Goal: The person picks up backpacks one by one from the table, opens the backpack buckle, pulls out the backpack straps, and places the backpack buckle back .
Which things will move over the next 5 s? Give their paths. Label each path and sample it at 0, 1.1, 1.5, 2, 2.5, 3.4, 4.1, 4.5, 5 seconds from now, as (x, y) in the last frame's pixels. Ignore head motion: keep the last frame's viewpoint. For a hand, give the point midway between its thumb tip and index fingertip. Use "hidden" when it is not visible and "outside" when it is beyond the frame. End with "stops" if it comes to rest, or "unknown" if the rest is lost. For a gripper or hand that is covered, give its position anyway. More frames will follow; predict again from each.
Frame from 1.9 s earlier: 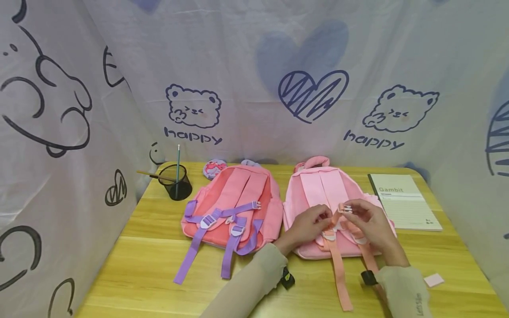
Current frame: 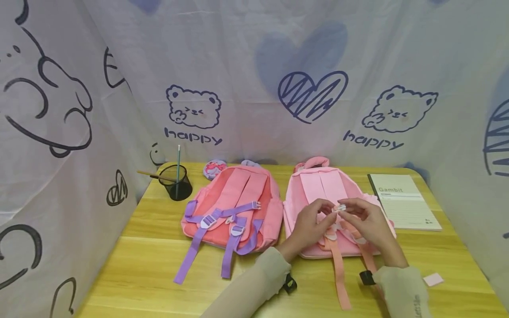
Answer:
left hand: (329, 207) (323, 204) (325, 205) (326, 207) (329, 208) (329, 215) stops

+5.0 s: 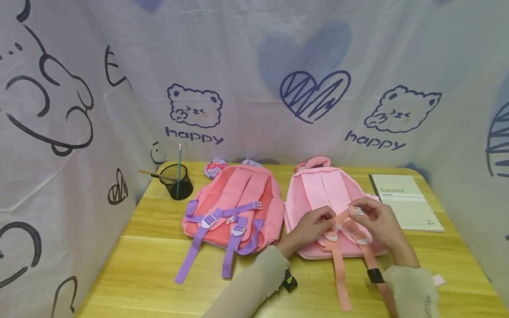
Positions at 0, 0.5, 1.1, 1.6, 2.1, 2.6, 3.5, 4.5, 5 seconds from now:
left hand: (330, 218) (331, 217) (333, 217) (332, 217) (331, 218) (330, 218) (330, 218) (265, 185) (217, 185)
right hand: (342, 206) (345, 203) (355, 200) (359, 201) (359, 202) (358, 207) (357, 208) (374, 192) (387, 190)

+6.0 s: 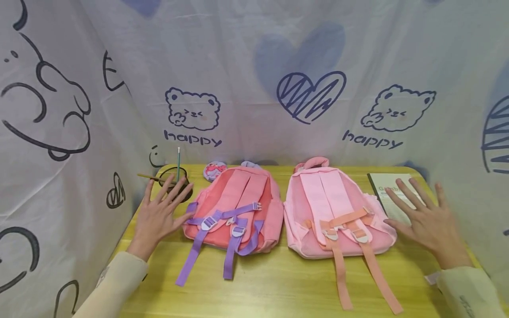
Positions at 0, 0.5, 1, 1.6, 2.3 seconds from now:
left hand: (194, 198) (184, 205) (179, 208) stops
right hand: (379, 204) (387, 210) (389, 214) unknown

